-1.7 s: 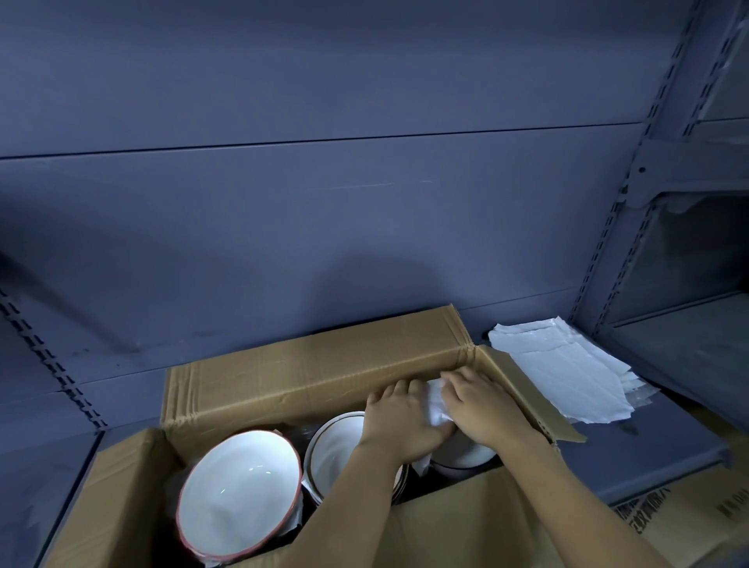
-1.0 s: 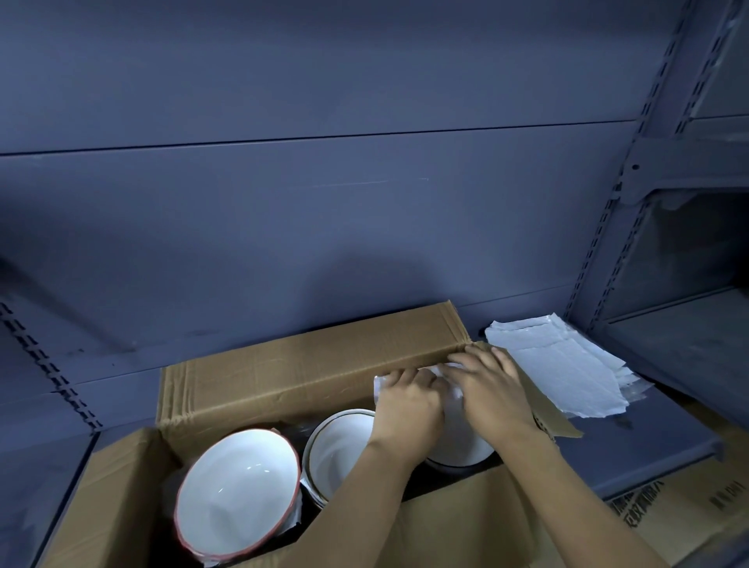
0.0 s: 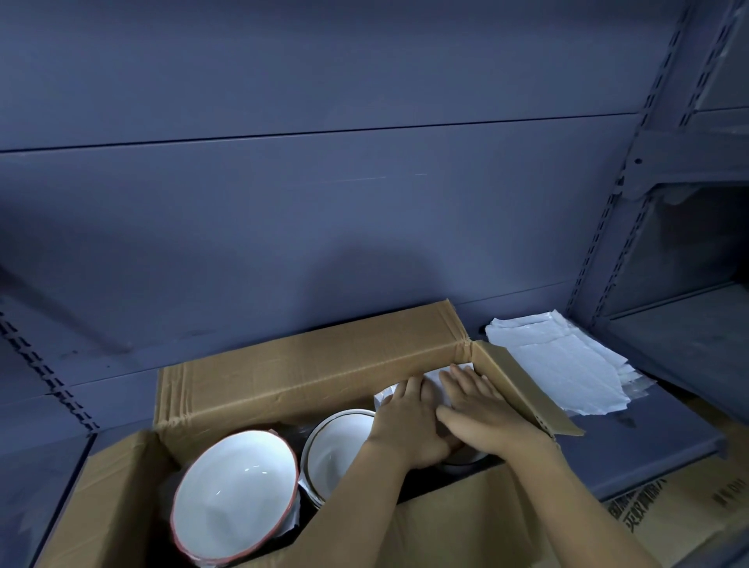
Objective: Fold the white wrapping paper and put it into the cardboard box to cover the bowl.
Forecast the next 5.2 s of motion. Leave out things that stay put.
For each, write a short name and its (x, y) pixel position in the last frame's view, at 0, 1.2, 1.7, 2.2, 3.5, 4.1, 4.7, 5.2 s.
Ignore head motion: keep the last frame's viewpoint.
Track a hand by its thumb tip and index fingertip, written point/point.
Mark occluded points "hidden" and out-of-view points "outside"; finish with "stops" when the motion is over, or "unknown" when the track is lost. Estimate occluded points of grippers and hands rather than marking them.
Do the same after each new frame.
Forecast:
white wrapping sheet: (431, 383) (466, 396) (433, 394) stops
white wrapping sheet: (562, 369) (562, 369) (564, 364) (588, 335) (473, 434) (443, 433) (450, 423) (457, 423)
left hand: (459, 425)/(433, 383) (479, 415)/(470, 385) (581, 456)/(551, 419) (580, 456)/(552, 419) (414, 389)/(454, 419) (463, 441)/(450, 447) (444, 429)/(421, 404) (471, 466)/(466, 402)
right hand: (439, 401)/(436, 363) (596, 403)/(588, 386) (589, 427)/(570, 430) (636, 354)/(614, 339) (530, 402)/(514, 390) (491, 422)/(474, 412) (476, 430)/(456, 368) (492, 420)/(467, 372)

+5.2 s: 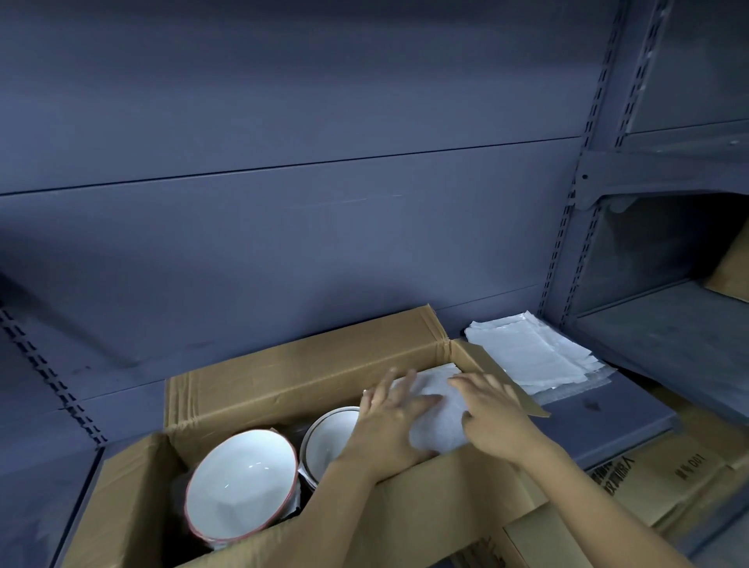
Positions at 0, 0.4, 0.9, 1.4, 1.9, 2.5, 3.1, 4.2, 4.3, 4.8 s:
left hand: (450, 446)/(445, 392) (454, 433)/(481, 402) (459, 436)/(474, 406) (460, 415)/(467, 383) (434, 455)/(444, 411) (454, 403)/(452, 379) (534, 445)/(525, 383) (540, 432)/(511, 406) (541, 433)/(510, 406) (538, 431)/(516, 396)
right hand: (468, 407)/(445, 367) (470, 383)/(450, 356) (461, 386)/(439, 370) (457, 385)/(438, 366) (450, 392)/(439, 376) (476, 390)/(448, 355) (504, 372)/(485, 364) (535, 386)/(525, 385) (546, 384)/(545, 376) (537, 408)/(508, 397)

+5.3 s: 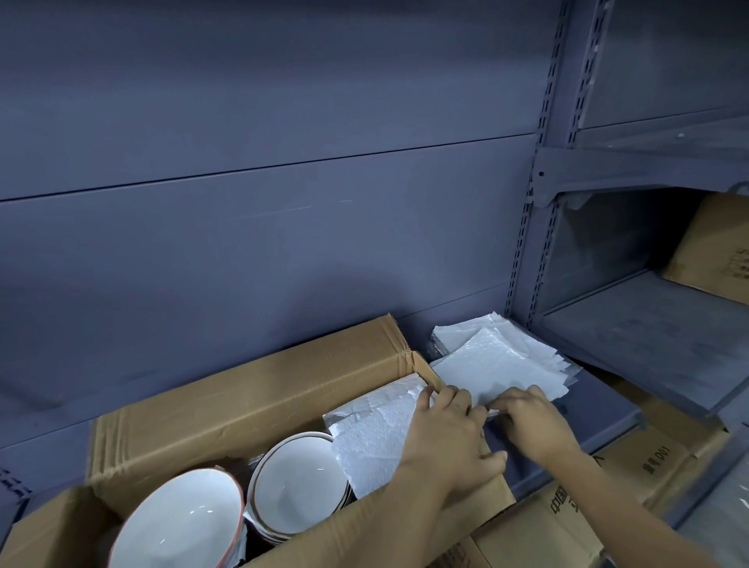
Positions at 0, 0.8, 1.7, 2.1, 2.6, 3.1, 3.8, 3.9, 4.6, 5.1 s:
white wrapping sheet: (494, 369) (484, 362) (295, 393) (254, 373) (276, 388) (282, 403) (283, 417) (284, 419) (286, 433) (302, 430)
left hand: (499, 444)/(477, 410) (499, 444)/(474, 414) (218, 390)/(272, 386) (225, 399)/(233, 384) (232, 417)/(221, 442) (224, 433)/(219, 454) (225, 455)/(238, 431) (224, 460)/(238, 436) (227, 457)/(241, 441) (293, 482)/(304, 450)
right hand: (507, 412)/(481, 402) (504, 391)/(500, 394) (372, 406)/(351, 410) (317, 378)/(305, 356) (330, 398)/(331, 396) (331, 391)/(332, 391) (335, 407)/(328, 409) (335, 407)/(327, 411) (346, 415)/(328, 423) (353, 407)/(324, 410)

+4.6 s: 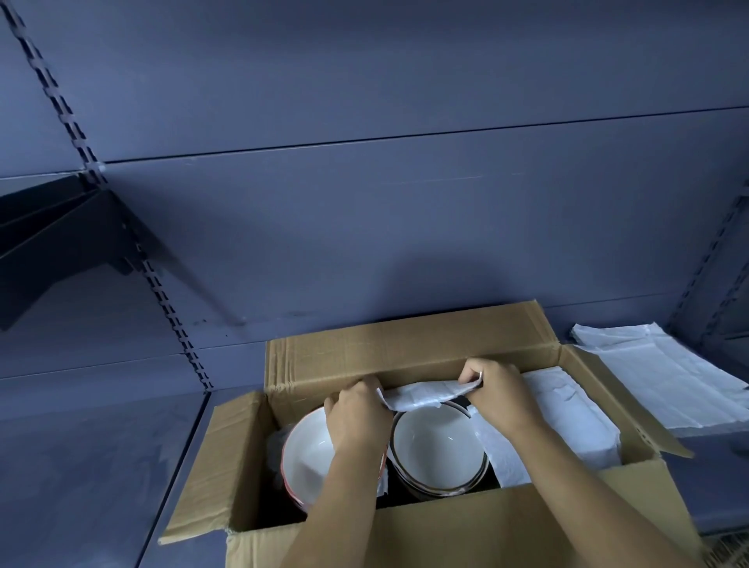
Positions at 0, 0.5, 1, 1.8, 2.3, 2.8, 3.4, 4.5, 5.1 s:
white wrapping sheet: (428, 394) (442, 394) (443, 413) (438, 405) (436, 406) (429, 413) (439, 411) (433, 412) (433, 412)
left hand: (371, 400)/(380, 390) (428, 440)/(437, 414) (432, 457)/(427, 434) (429, 441)/(434, 435) (435, 434)/(426, 424) (409, 449)/(406, 421) (420, 456)/(415, 429) (490, 398)/(495, 394) (661, 478)/(628, 460)
right hand: (481, 393)/(466, 395) (490, 386)/(462, 382) (431, 424)/(427, 407) (444, 427)/(457, 421) (448, 420)/(453, 423) (441, 416)/(453, 421) (459, 397)/(455, 400) (579, 388)/(579, 390) (674, 436)/(664, 394)

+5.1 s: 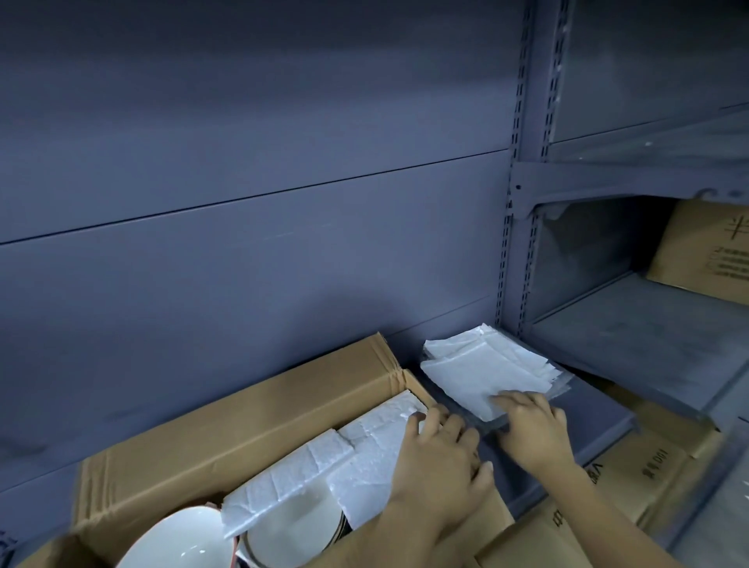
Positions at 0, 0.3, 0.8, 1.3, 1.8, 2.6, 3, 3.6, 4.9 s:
white wrapping sheet with blue barcode label: (488, 372) (481, 368) (434, 338) (299, 459) (310, 497) (308, 529) (311, 535) (306, 540) (307, 524)
left hand: (484, 473)/(464, 464) (485, 461)/(466, 440) (479, 450)/(460, 435) (174, 503)/(190, 465) (241, 561)/(262, 552) outside outside (264, 565)/(269, 560) (243, 517)/(248, 513)
right hand: (500, 425)/(489, 389) (498, 408)/(498, 411) (467, 362)/(465, 363) (352, 428)/(340, 409) (345, 465)/(330, 440) (336, 513)/(349, 502) (351, 519)/(357, 502) (350, 512)/(354, 502) (347, 460)/(335, 461)

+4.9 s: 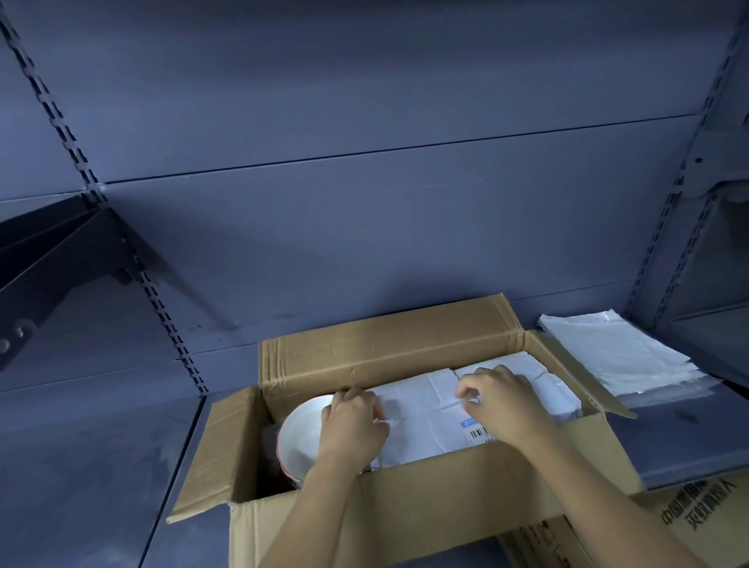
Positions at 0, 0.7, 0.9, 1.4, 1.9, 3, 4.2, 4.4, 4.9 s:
white wrapping sheet with blue barcode label: (428, 431) (443, 424) stops
white wrapping sheet: (614, 350) (614, 350) (614, 350) (614, 350) (614, 350) (595, 350) (377, 367) (351, 390) (351, 417)
left hand: (377, 412)/(380, 410) (387, 397)/(395, 387) (503, 410)/(509, 391) (617, 421)/(599, 415) (603, 399)/(586, 403) (609, 403)/(594, 415) (326, 392)/(309, 369) (295, 423)/(292, 429) (302, 465)/(324, 448)
right hand: (466, 392)/(455, 391) (477, 377)/(476, 385) (522, 356)/(517, 357) (616, 416)/(598, 418) (597, 395)/(584, 373) (607, 387)/(614, 383) (429, 336)/(428, 340) (392, 372)/(388, 366) (399, 430)/(383, 430)

